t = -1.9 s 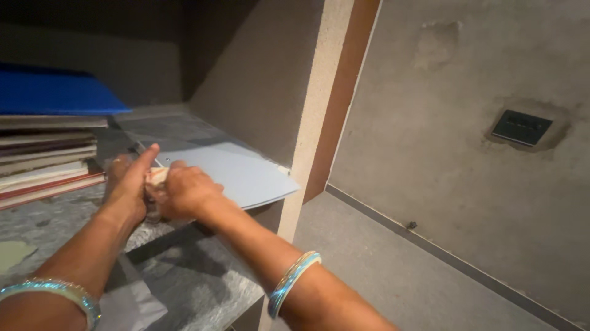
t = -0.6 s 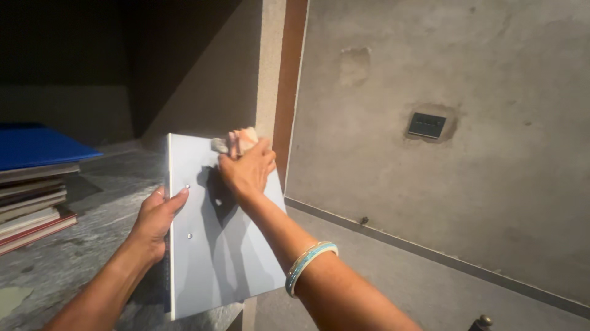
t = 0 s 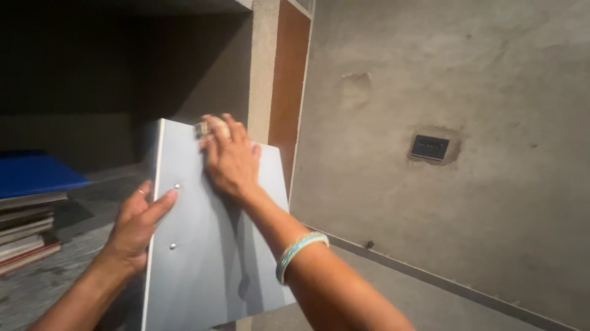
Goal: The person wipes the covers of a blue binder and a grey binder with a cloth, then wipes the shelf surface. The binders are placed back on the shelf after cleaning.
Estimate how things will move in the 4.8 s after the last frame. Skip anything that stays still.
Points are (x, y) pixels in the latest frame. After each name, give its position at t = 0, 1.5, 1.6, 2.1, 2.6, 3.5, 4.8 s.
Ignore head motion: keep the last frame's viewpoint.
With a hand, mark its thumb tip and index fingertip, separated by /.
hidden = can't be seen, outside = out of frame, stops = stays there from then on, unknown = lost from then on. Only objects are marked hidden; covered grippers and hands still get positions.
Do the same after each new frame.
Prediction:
grey binder: (217, 228) (167, 195) (165, 192) (157, 164) (83, 132) (90, 80) (133, 101)
multicoloured cleaning cloth: (212, 131) (108, 79) (129, 78) outside (154, 33) (131, 97) (170, 43)
left hand: (175, 193)/(178, 181) (81, 162)/(87, 150) (84, 159)/(94, 147) (100, 127)/(92, 102) (4, 91)/outside outside (34, 10)/(43, 42)
right hand: (209, 142)/(206, 117) (93, 57)/(120, 56) (113, 54)/(141, 62) outside (148, 31)/(160, 7) (122, 124)/(127, 88) (155, 69)/(165, 27)

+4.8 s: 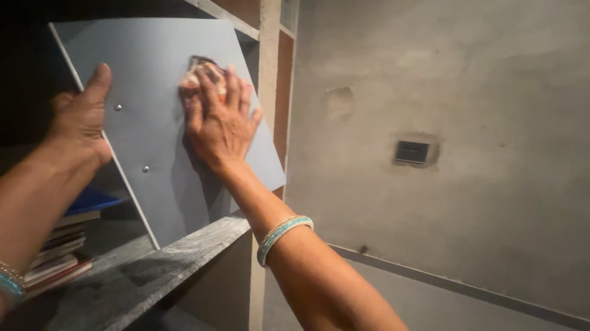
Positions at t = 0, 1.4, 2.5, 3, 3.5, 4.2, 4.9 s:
grey binder: (173, 127) (250, 220) (267, 149) (283, 176) (324, 218) (289, 214) (301, 240)
multicoloured cleaning cloth: (205, 81) (254, 119) (258, 176) (353, 185) (273, 163) (251, 180) (280, 181)
left hand: (108, 65)/(105, 86) (246, 143)/(252, 147) (216, 126)/(207, 141) (244, 128)/(237, 140) (249, 155)/(285, 146) (245, 164)/(243, 165) (274, 163)/(272, 170)
right hand: (193, 101)/(202, 70) (250, 96)/(265, 102) (239, 208)/(234, 182) (343, 180)/(359, 167) (238, 170)/(249, 142) (331, 156)/(356, 146) (358, 203)/(355, 206)

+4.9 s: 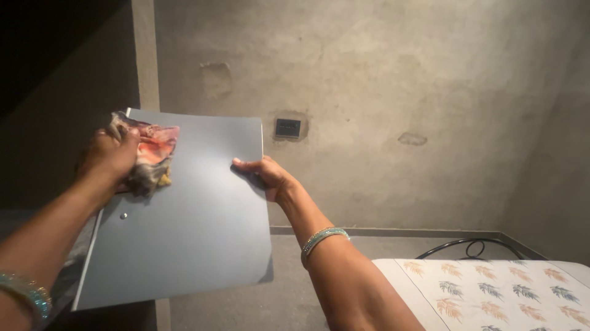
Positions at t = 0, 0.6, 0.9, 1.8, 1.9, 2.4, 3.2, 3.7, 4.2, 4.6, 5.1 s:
grey binder: (184, 207) (176, 222) (180, 224) (170, 214) (169, 214) (150, 214) (168, 205) (179, 203) (184, 179) (187, 181) (178, 191)
multicoloured cleaning cloth: (147, 152) (183, 182) (140, 157) (101, 130) (105, 130) (142, 114) (201, 131) (186, 119) (124, 121) (122, 122) (147, 102)
left hand: (136, 133)/(134, 141) (179, 166)/(179, 154) (133, 131)/(130, 127) (93, 118)/(102, 130) (98, 120)/(99, 129) (157, 106)/(159, 105) (209, 169)/(203, 134) (197, 160)/(185, 137) (149, 142)/(147, 131) (147, 142)/(144, 132) (153, 115)/(142, 102)
right hand: (235, 162)/(232, 165) (212, 155)/(210, 158) (198, 162)/(197, 159) (204, 165)/(201, 158) (202, 165)/(200, 157) (188, 165)/(186, 159) (211, 139)/(206, 130) (189, 134)/(197, 135) (230, 161)/(243, 156) (239, 163)/(235, 168) (226, 167)/(228, 160)

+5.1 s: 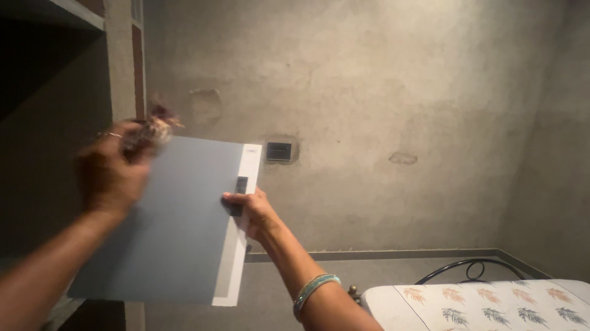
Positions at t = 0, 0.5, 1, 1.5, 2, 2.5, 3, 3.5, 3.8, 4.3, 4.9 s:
grey binder: (175, 221) (145, 228) (171, 224) (163, 221) (163, 215) (185, 193) (180, 159) (203, 154) (200, 155) (211, 127) (227, 134)
multicoloured cleaning cloth: (147, 133) (189, 156) (110, 143) (186, 135) (215, 136) (146, 113) (208, 156) (208, 157) (216, 171) (220, 165) (138, 123)
left hand: (153, 146)/(142, 133) (186, 170)/(186, 145) (173, 141)/(160, 137) (207, 154)/(203, 131) (218, 165)/(238, 139) (167, 121)/(154, 96) (236, 182)/(237, 151) (232, 181)/(224, 146) (239, 208)/(245, 156) (242, 198)/(248, 157) (158, 132)/(139, 113)
right hand: (224, 195)/(227, 187) (204, 198)/(204, 183) (222, 187)/(225, 180) (217, 178)/(219, 169) (220, 172)/(217, 156) (232, 159)/(237, 145) (245, 130)/(234, 124) (258, 123)/(257, 121) (253, 121)/(246, 128) (267, 124)/(240, 135) (251, 146)/(250, 146)

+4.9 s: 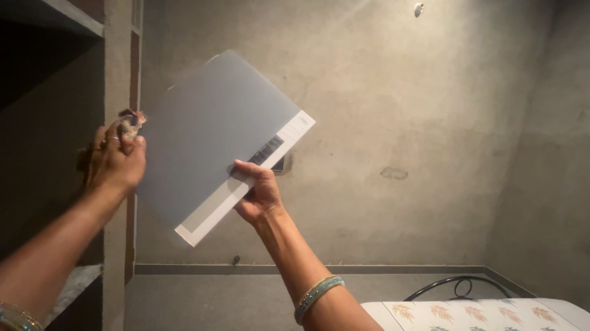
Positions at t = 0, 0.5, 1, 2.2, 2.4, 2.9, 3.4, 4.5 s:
grey binder: (214, 147) (185, 159) (177, 180) (186, 184) (203, 165) (216, 162) (184, 138) (210, 248)
multicoloured cleaning cloth: (123, 133) (197, 168) (155, 160) (136, 107) (126, 129) (151, 198) (204, 165) (148, 190)
left hand: (143, 143)/(124, 123) (222, 188)/(220, 156) (184, 180)/(168, 145) (145, 123)/(129, 105) (137, 137)/(131, 142) (146, 172)/(144, 186) (200, 144)/(200, 151) (135, 169)/(152, 170)
right hand: (237, 160)/(236, 160) (235, 136)/(213, 140) (230, 146)/(206, 158) (245, 163)/(239, 172) (252, 147)/(248, 154) (230, 142)/(232, 150) (190, 193)/(212, 182) (162, 189)/(165, 172)

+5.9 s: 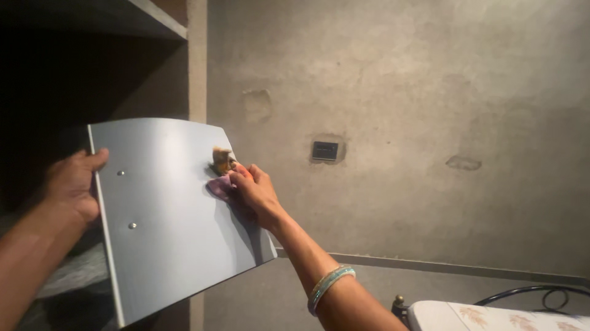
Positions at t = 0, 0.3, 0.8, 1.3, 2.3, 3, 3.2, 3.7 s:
grey binder: (177, 211) (134, 209) outside outside outside outside stops
multicoloured cleaning cloth: (226, 173) (189, 175) (85, 175) outside outside outside outside hidden
left hand: (106, 149)/(110, 146) (54, 140)/(47, 147) outside outside outside outside outside unknown
right hand: (233, 174)/(237, 177) (195, 177)/(203, 174) (98, 165)/(93, 175) outside outside outside outside unknown

